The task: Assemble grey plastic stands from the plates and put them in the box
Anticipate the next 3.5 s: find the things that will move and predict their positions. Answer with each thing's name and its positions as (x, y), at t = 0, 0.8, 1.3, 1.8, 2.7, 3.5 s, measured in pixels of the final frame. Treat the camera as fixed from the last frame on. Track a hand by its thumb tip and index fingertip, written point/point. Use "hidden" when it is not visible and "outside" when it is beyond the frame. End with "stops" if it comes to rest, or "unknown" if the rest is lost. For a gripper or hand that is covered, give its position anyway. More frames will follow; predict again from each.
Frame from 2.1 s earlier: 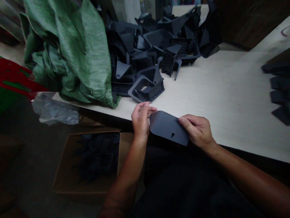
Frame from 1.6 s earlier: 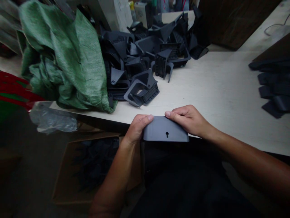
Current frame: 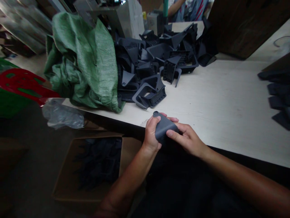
grey plastic stand with keyhole plate: (164, 128) (164, 128) (163, 132) (177, 141) (183, 129) (198, 148)
left hand: (160, 117)/(165, 117) (157, 115)/(160, 114) (156, 118)/(159, 118) (155, 118)/(157, 120) (168, 137)/(167, 138) (191, 130)/(189, 127)
right hand: (165, 133)/(164, 136) (171, 132)/(166, 133) (170, 136)/(162, 126) (177, 125)/(172, 126) (194, 127)/(188, 136) (212, 158)/(195, 151)

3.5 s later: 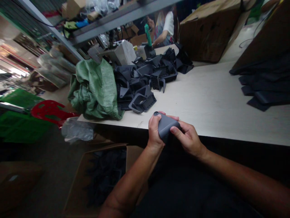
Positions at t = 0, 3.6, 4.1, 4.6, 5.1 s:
open cardboard box of stands: (103, 179) (97, 190) (93, 191) (83, 192) (130, 156)
left hand: (160, 115)/(162, 114) (132, 189)/(129, 189) unknown
right hand: (170, 128)/(166, 129) (159, 133)/(156, 120) (158, 132)/(155, 123) (163, 123)/(160, 119) (165, 118)/(161, 116)

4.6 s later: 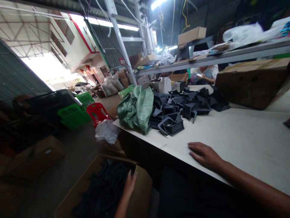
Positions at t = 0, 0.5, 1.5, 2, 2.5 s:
open cardboard box of stands: (105, 189) (157, 173) stops
green woven sack: (136, 109) (138, 104) (139, 106) (138, 105) (143, 105)
left hand: (138, 165)/(136, 162) (146, 115)/(143, 115) (145, 118)/(146, 120) (141, 118)/(139, 119) (146, 121)/(137, 114)
right hand: (191, 153)/(187, 148) (195, 148)/(190, 145) stops

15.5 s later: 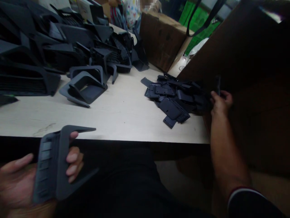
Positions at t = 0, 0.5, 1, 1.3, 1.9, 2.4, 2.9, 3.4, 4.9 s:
grey ribbed U-shaped stand base: hidden hidden (67, 168) (75, 167) (67, 148) (62, 130) (49, 127) (39, 110) (61, 114)
flat grey plastic plate: (218, 87) (170, 127) (158, 116) (145, 118) (133, 113) (89, 117) (73, 123) (62, 118) (82, 120)
right hand: (211, 94)/(219, 91) (177, 136)/(175, 126) (163, 126)/(162, 116) (148, 129)/(149, 118) (130, 123)/(133, 110) (90, 135)/(91, 108) (65, 144)/(68, 116) (64, 120)/(73, 99) (89, 116)/(89, 117)

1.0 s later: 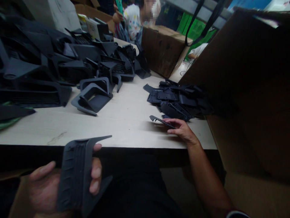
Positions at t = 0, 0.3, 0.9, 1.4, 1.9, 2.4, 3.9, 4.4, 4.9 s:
grey ribbed U-shaped stand base: (78, 176) (86, 174) (79, 156) (75, 140) (65, 137) (58, 123) (75, 125) (69, 118) hidden
flat grey plastic plate: (162, 122) (149, 125) (137, 120) (99, 127) (85, 133) (77, 129) (92, 130) (93, 124) (90, 123)
left hand: (58, 166)/(92, 145) (70, 152)/(103, 142) (36, 142)/(88, 130) (36, 124)/(86, 119) (40, 121)/(91, 116) (45, 122)/(83, 108) (67, 98)/(77, 98) (65, 99)/(83, 110) (68, 104)/(72, 120)
right hand: (167, 132)/(166, 122) (152, 135)/(153, 124) (135, 129)/(137, 116) (99, 144)/(100, 118) (78, 153)/(81, 127) (78, 131)/(85, 112) (98, 126)/(98, 126) (102, 111)/(103, 119) (85, 108)/(103, 125)

